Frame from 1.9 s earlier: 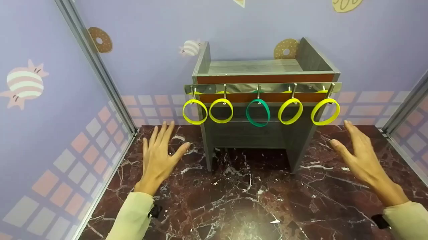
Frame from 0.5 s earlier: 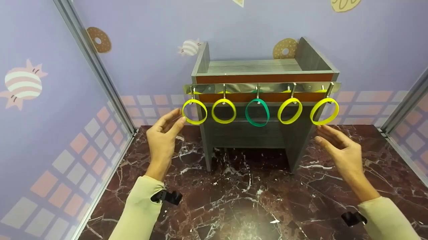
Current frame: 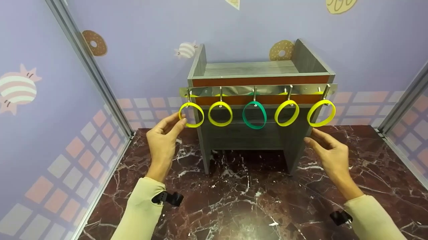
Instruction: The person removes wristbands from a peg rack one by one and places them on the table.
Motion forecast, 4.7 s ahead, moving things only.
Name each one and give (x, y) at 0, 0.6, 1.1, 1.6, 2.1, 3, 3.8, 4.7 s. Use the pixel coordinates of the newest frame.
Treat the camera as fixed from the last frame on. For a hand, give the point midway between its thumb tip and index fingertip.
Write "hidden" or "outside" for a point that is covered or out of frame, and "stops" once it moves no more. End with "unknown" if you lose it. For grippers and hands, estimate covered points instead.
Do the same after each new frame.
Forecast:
yellow wristband: (191, 115) (193, 115) (192, 112) (189, 113) (178, 132) (191, 166) (193, 175) (187, 176)
left hand: (181, 114) (182, 114) (179, 109) (174, 110) (163, 131) (179, 164) (183, 173) (190, 152)

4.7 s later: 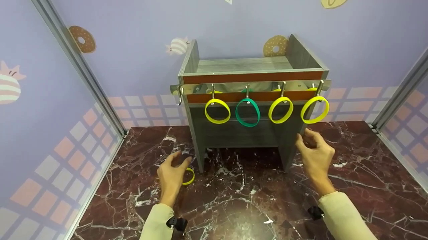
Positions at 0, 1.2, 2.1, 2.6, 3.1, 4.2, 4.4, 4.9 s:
yellow wristband: (315, 110) (315, 110) (315, 110) (317, 110) (319, 109) (334, 125) (333, 133) (320, 158)
left hand: (183, 151) (194, 132) (193, 135) stops
right hand: (298, 130) (298, 130) (306, 124) (325, 109) (327, 105) (348, 118) (346, 126) (327, 151)

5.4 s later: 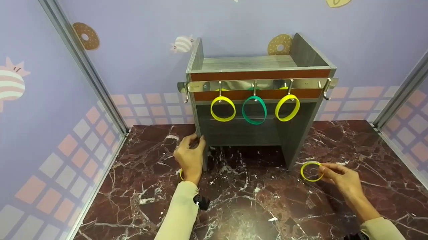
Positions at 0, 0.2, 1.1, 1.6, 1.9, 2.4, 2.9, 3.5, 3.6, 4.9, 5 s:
left hand: (198, 133) (198, 133) (199, 134) (198, 133) (198, 134) (198, 134) (198, 134) (199, 134) (199, 134) (202, 116) (204, 114)
right hand: (317, 163) (315, 168) (318, 160) (312, 141) (307, 135) (300, 132) stops

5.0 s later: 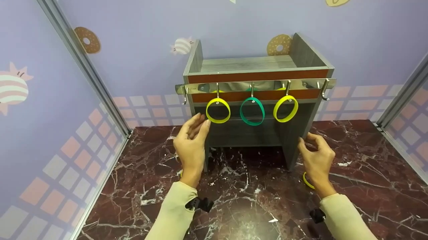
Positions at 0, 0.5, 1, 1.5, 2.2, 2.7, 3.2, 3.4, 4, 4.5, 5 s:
yellow wristband: (218, 110) (222, 111) (222, 105) (201, 114) (174, 137) (167, 153) (167, 168) (169, 172) stops
left hand: (203, 115) (210, 112) (208, 105) (186, 116) (162, 138) (157, 152) (156, 165) (157, 169) (158, 174) (167, 160) (197, 138)

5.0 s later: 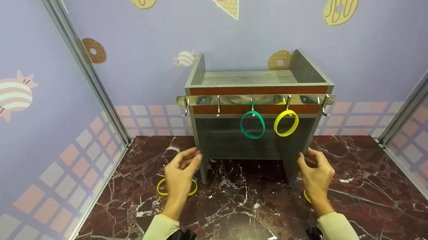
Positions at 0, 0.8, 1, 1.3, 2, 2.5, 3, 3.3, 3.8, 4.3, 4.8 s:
green wristband: (253, 125) (253, 125) (253, 125) (253, 125) (245, 124) (223, 137) (201, 150) (186, 157) (160, 168) (147, 178) (147, 183)
left hand: (197, 150) (230, 128) (237, 125) (241, 123) (231, 121) (211, 134) (190, 147) (175, 155) (150, 167) (136, 177) (138, 184)

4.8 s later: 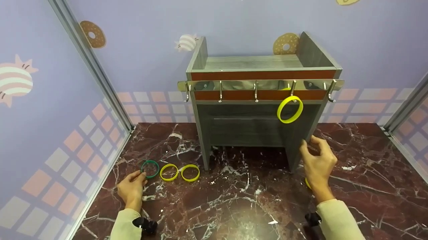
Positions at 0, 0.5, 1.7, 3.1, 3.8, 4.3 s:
left hand: (141, 169) (143, 167) (196, 140) (256, 117) (275, 112) (280, 110)

